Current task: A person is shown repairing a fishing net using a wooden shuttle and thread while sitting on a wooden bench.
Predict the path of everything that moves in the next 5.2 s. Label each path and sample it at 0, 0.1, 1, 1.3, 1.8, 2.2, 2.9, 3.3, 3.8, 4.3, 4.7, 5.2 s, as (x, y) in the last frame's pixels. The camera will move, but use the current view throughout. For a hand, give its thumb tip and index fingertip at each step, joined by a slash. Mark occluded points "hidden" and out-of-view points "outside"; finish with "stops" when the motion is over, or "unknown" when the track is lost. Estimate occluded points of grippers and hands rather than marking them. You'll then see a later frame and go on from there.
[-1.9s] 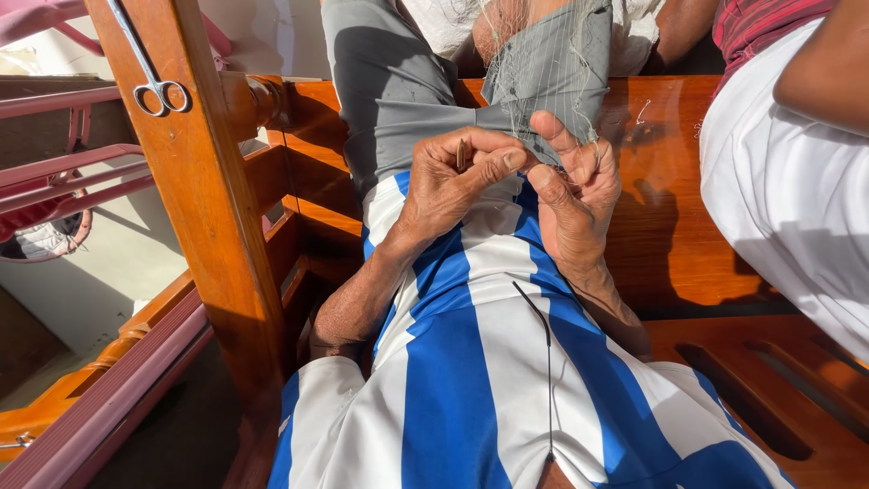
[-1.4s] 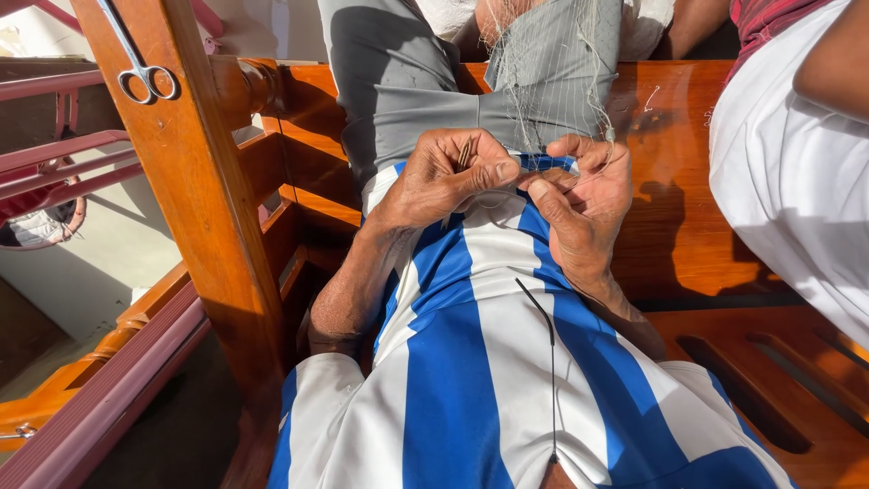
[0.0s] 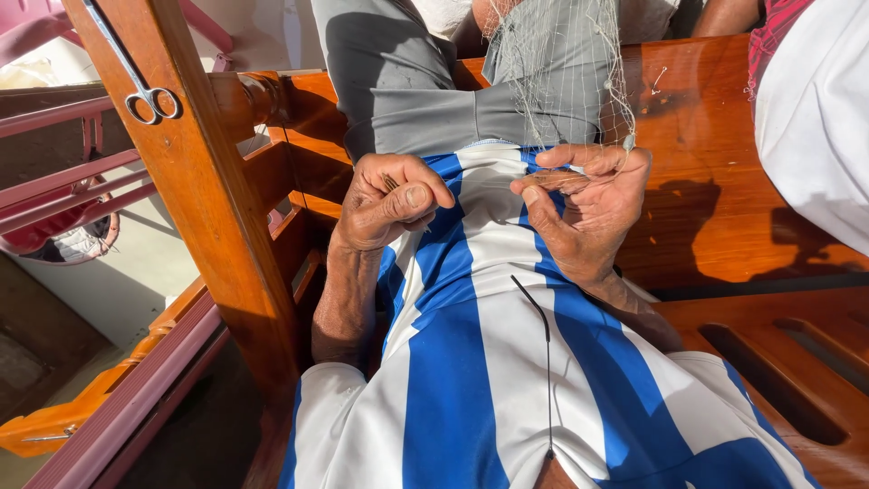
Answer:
metal scissors: (132, 68) (132, 68) (132, 68) (132, 68) (132, 68) (132, 68) (132, 68) (132, 68) (105, 59) hidden hidden hidden
wooden netting shuttle: (392, 186) (400, 198) (409, 208) (412, 212) hidden hidden hidden (569, 84) (610, 160) (629, 156) (624, 125) (628, 135)
thin white fishing net: (568, 79) (570, 81) (530, 61) (551, 63) (557, 55) (555, 56) (543, 22) outside (575, 26) (574, 40) (557, 28) (558, 28)
left hand: (428, 190)/(448, 198) (438, 203)/(456, 209) (487, 251)/(498, 259) (425, 152)/(446, 168) (435, 185)/(453, 200) (453, 207)/(457, 222) (404, 142)/(413, 123) (574, 131)/(597, 49) (137, 63)/(43, 50) (245, 133)/(242, 96) (527, 156)/(521, 138) (504, 174)/(516, 173)
right hand: (527, 186)/(590, 167) (531, 184)/(590, 168) (528, 164)/(510, 155) (508, 187)/(517, 204) (538, 153)/(533, 144) (570, 145)/(537, 144) (543, 118)/(537, 134) (579, 108)/(567, 84) (595, 117)/(579, 136) (604, 123)/(584, 128) (590, 108)/(585, 116) (591, 122)/(593, 133)

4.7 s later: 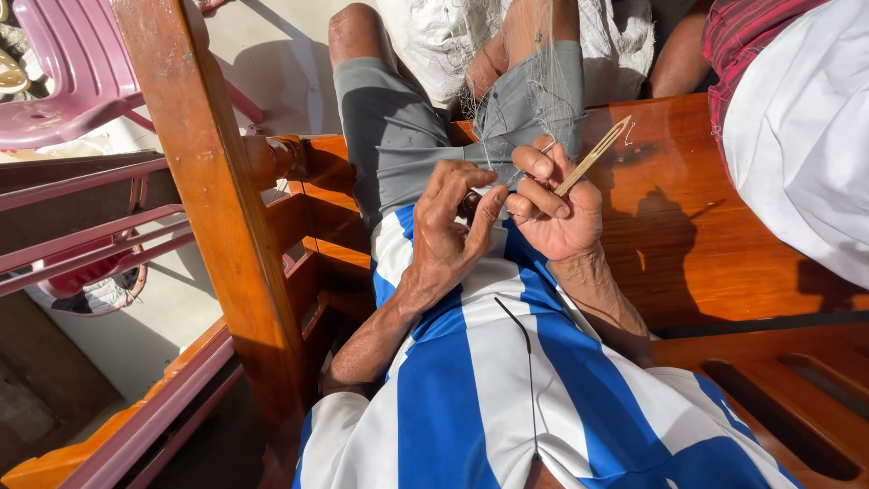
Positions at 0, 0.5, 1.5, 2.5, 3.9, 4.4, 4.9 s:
metal scissors: hidden hidden (505, 264) (537, 232) (538, 228) (263, 137) (160, 86)
wooden netting shuttle: (587, 163) (589, 170) (592, 214) (584, 203) (585, 200) (588, 199) (559, 250)
thin white fishing net: (523, 90) (522, 89) (532, 108) (530, 104) (531, 105) (523, 102) (541, 92)
left hand: (501, 188)/(495, 174) (487, 206)/(497, 205) (502, 322)/(521, 267) (532, 283)/(555, 243) (533, 271)/(555, 234) (291, 177)/(258, 141) (170, 136)/(177, 145)
right hand: (557, 150)/(553, 157) (557, 161)/(560, 170) (576, 175)/(552, 180) (565, 160)/(543, 164) (560, 157)/(542, 157) (558, 160)/(540, 150) (549, 183)/(553, 136)

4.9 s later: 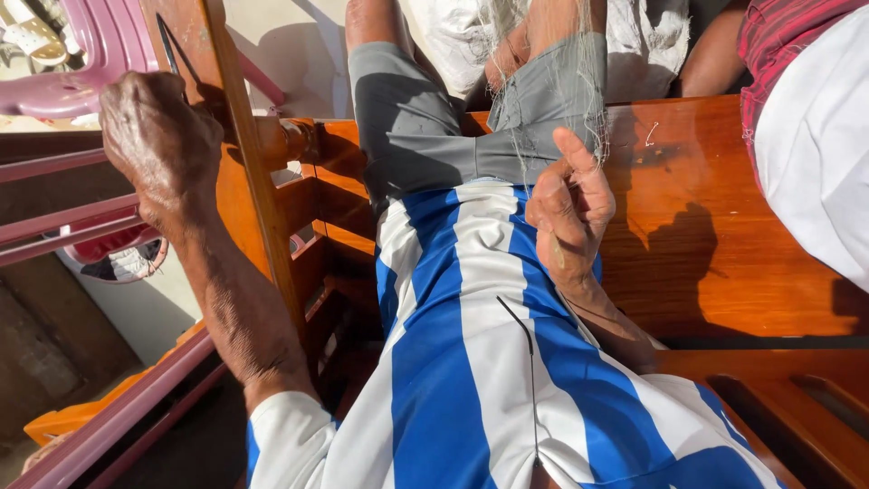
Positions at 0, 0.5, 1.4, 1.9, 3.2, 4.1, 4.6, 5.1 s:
metal scissors: (174, 65) (178, 77) (197, 111) stops
wooden netting shuttle: (558, 253) (589, 261) (535, 183) (500, 134) (511, 152) (516, 207) (467, 212) (449, 194)
thin white fishing net: (550, 88) (564, 94) (550, 91) (558, 76) (587, 133) (555, 119) (536, 129) (527, 124)
left hand: (183, 115)/(189, 124) (182, 101)/(173, 112) (446, 175)/(485, 181) (554, 174)/(553, 165) (554, 196)/(554, 150) (554, 233)/(562, 214) (524, 219)/(528, 209) (496, 194)/(497, 192)
right hand: (552, 182)/(560, 134) (612, 171)/(568, 133) (607, 186)/(578, 136) (613, 196)/(600, 157) (610, 219)/(611, 176) (578, 222)/(607, 188) (557, 220)/(576, 197) (550, 202)/(548, 185)

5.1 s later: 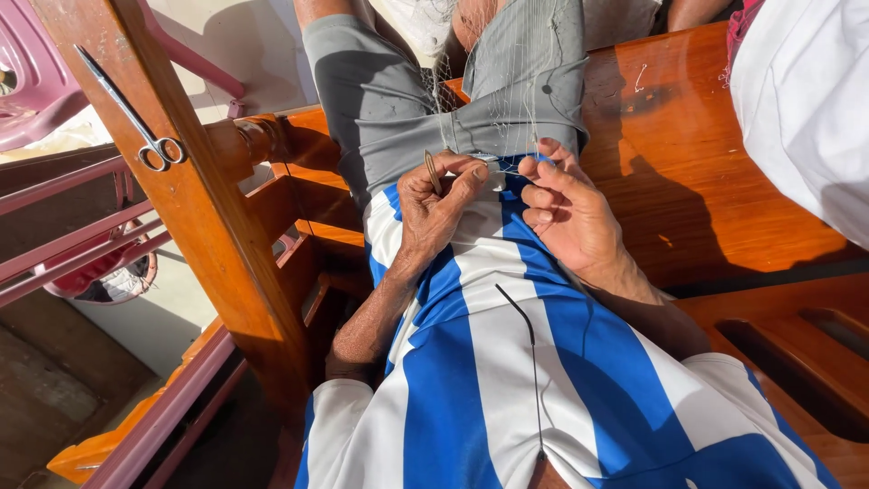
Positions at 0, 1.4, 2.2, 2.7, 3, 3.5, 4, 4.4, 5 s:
wooden netting shuttle: (433, 174) (518, 105) (481, 185) (430, 188) (422, 181) (394, 169) (373, 155) (363, 149) (419, 153)
thin white fishing net: (509, 82) (531, 53) (519, 74) (528, 87) (534, 81) (534, 78) (536, 75) (537, 71) (529, 73)
left hand: (485, 167)/(485, 164) (509, 78)/(569, 43) (479, 193)/(497, 162) (469, 193)/(468, 190) (460, 185)/(462, 179) (444, 166)/(443, 164) (426, 151)/(422, 150) (415, 143)/(411, 143) (400, 159)/(433, 143)
right hand: (544, 166)/(540, 146) (557, 179)/(551, 173) (560, 175)/(559, 168) (530, 189)/(539, 178) (533, 184)/(541, 174) (534, 180)/(543, 171) (540, 176)/(548, 171) (544, 176)/(552, 171) (574, 170)/(572, 180)

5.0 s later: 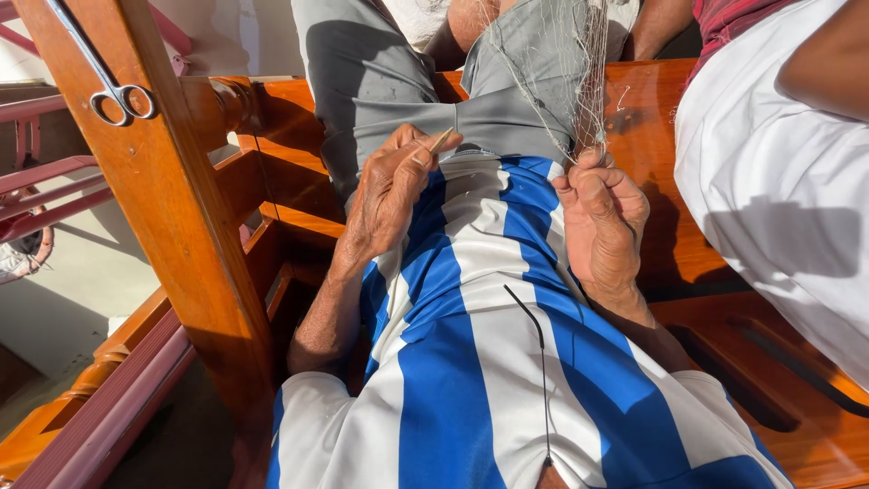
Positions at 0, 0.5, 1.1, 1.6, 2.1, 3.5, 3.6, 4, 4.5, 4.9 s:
wooden netting shuttle: (437, 145) (516, 199) (537, 197) (538, 187) (555, 227) (480, 347) (451, 335) (526, 226) (487, 186) (484, 218)
thin white fishing net: (554, 79) (558, 84) (551, 87) (533, 57) (541, 55) (536, 70) (538, 70) (535, 81) stops
left hand: (419, 150)/(452, 137) (503, 203)/(519, 198) (518, 198)/(536, 197) (536, 191)/(544, 141) (561, 221)/(579, 201) (492, 335)/(501, 332) (470, 333)/(462, 335) (563, 222)/(576, 193) (563, 199)/(566, 197) (536, 197)/(523, 132)
right hand: (587, 181)/(582, 190) (615, 209)/(606, 212) (598, 221)/(587, 223) (550, 237)/(545, 228) (514, 202)/(527, 194) (584, 210)/(576, 209) (586, 213)/(580, 211) (575, 210)/(569, 207) (559, 208)/(561, 211) (573, 185)/(569, 185)

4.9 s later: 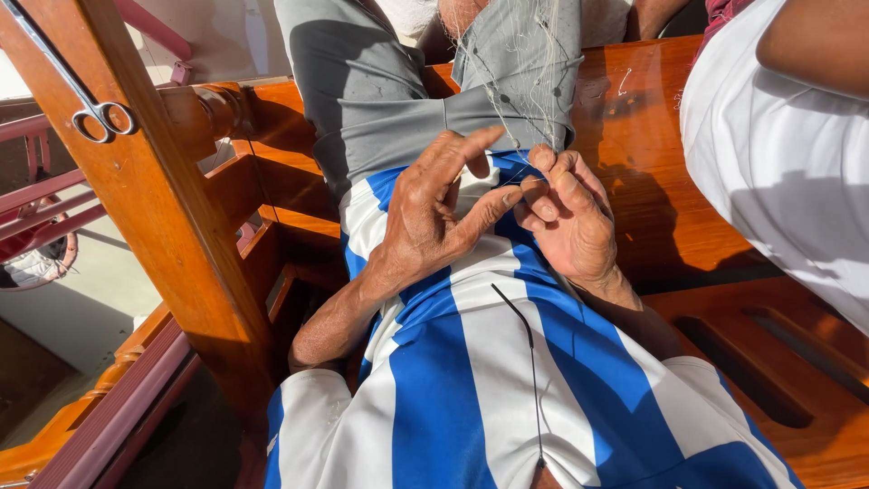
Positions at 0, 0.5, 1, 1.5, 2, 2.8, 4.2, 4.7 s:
wooden netting shuttle: (462, 221) (461, 260) (420, 211) (385, 168) (365, 179) (329, 199) hidden hidden
thin white fishing net: (519, 75) (521, 79) (521, 80) (520, 86) (533, 87) (505, 100) (517, 93) (505, 87)
left hand: (517, 195)/(499, 129) (510, 265)/(524, 263) (489, 265)/(497, 260) (417, 145)/(432, 148) (452, 265)/(457, 260) (391, 220)/(396, 215) (416, 295)/(423, 287) (573, 250)/(599, 239)
right hand: (561, 180)/(559, 180) (563, 178)/(568, 183) (560, 179)/(566, 181) (564, 170)/(568, 171) (585, 177)/(578, 166) (546, 216)/(525, 173) (561, 194)/(549, 157) (578, 230)/(552, 165)

